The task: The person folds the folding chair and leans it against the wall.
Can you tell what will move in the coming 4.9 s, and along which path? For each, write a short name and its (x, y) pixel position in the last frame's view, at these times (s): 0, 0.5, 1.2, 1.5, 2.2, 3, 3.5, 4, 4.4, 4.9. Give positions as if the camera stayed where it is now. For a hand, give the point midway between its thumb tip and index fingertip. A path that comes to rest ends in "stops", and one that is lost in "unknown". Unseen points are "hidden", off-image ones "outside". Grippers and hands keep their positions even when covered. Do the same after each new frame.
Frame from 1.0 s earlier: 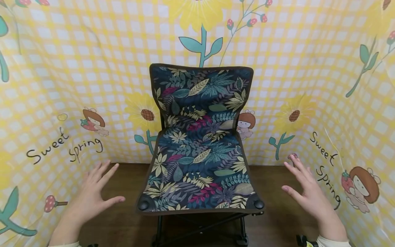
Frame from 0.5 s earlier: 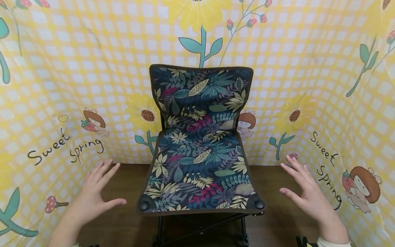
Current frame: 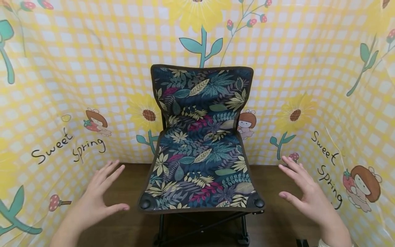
left hand: (121, 187) (124, 193) (128, 201) (131, 204) (138, 213) (145, 215) (146, 212) stops
right hand: (272, 180) (266, 186) (263, 193) (261, 196) (255, 203) (247, 209) (244, 211) (240, 210) stops

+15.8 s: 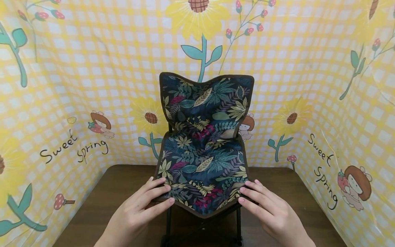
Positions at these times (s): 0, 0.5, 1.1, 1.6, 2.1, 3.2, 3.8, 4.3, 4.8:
left hand: (160, 201) (161, 199) (162, 196) (163, 196) (164, 194) (165, 194) (166, 193) stops
right hand: (239, 201) (239, 198) (237, 195) (238, 193) (237, 191) (234, 191) (233, 189) stops

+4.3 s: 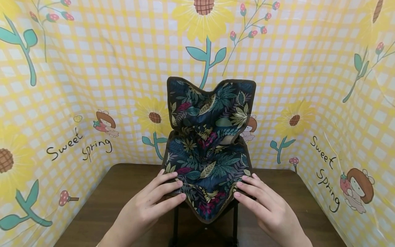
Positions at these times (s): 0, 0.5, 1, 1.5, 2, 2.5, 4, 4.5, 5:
left hand: (173, 196) (174, 196) (175, 193) (176, 194) (177, 191) (179, 190) (184, 182) (186, 180) (188, 179)
right hand: (235, 195) (235, 194) (234, 192) (234, 193) (233, 191) (231, 190) (225, 184) (223, 181) (223, 179)

